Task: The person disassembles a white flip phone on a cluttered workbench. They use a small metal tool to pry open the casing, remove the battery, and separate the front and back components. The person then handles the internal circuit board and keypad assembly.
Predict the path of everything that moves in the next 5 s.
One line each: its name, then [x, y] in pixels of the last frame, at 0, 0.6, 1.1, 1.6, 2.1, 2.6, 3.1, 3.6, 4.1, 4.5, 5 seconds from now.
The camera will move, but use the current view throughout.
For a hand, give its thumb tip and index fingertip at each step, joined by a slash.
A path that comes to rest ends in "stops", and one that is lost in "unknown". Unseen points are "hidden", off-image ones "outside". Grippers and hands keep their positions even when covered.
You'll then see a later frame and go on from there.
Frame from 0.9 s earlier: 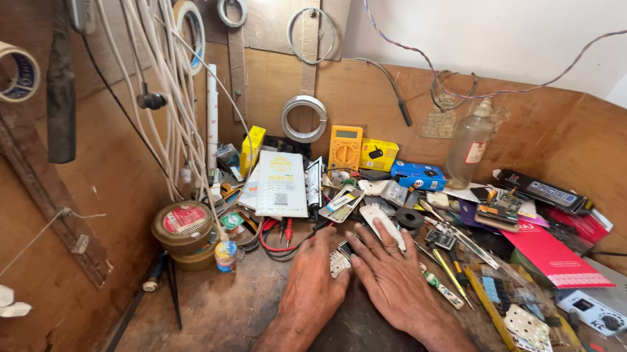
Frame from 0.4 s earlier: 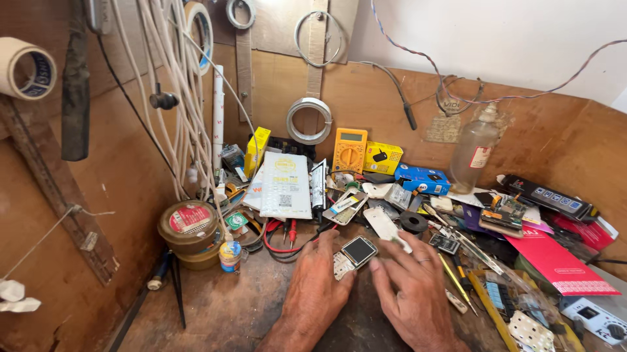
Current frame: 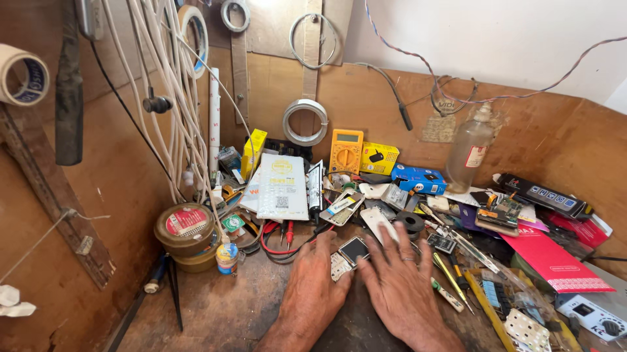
white keypad phone: [347, 258] [360, 246] [357, 244] [359, 247] [353, 247] [361, 254] [361, 254] [340, 232] [338, 246] [338, 245] [345, 247]
left hand: [348, 275]/[332, 231] [358, 265]/[348, 224] [357, 263]/[345, 221] [353, 270]/[350, 229] [355, 264]/[345, 224] [360, 263]/[366, 241] [360, 264]/[364, 233] [359, 241]/[350, 227] [323, 230]/[352, 233] [324, 230]/[347, 231] [331, 233]/[350, 228]
right hand: [363, 265]/[371, 237] [403, 253]/[393, 241] [390, 254]/[386, 235] [383, 261]/[378, 243] [382, 262]/[376, 249] [380, 251]/[374, 236] [385, 247]/[378, 237] [408, 244]/[407, 238] [402, 248]/[401, 244] [442, 240]/[446, 236] [411, 250]/[411, 242]

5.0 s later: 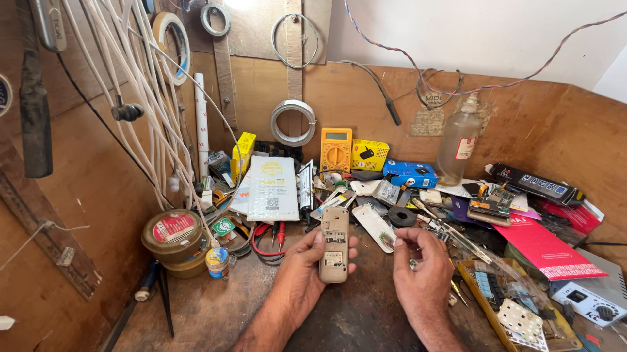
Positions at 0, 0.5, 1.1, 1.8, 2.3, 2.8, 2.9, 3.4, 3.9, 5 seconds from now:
white keypad phone: [334, 244] [343, 246] [343, 248] [348, 252] [346, 247] [346, 248] [345, 246] [332, 246] [332, 245] [343, 246]
green and white toothbrush: [415, 265] [415, 265] [409, 266] [405, 274] [398, 268] stops
left hand: [319, 232]/[339, 225] [358, 262]/[340, 223] [352, 265]/[336, 223] [356, 270]/[344, 229] [354, 266]/[340, 228] [360, 262]/[339, 229] [359, 253]/[340, 226] [313, 228]/[345, 229] [314, 229]/[341, 234] [347, 261]/[346, 233]
right hand: [400, 243]/[400, 236] [402, 251]/[407, 245] [395, 260]/[402, 254] [391, 255]/[395, 252] [385, 260]/[391, 250] [382, 261]/[387, 254] stops

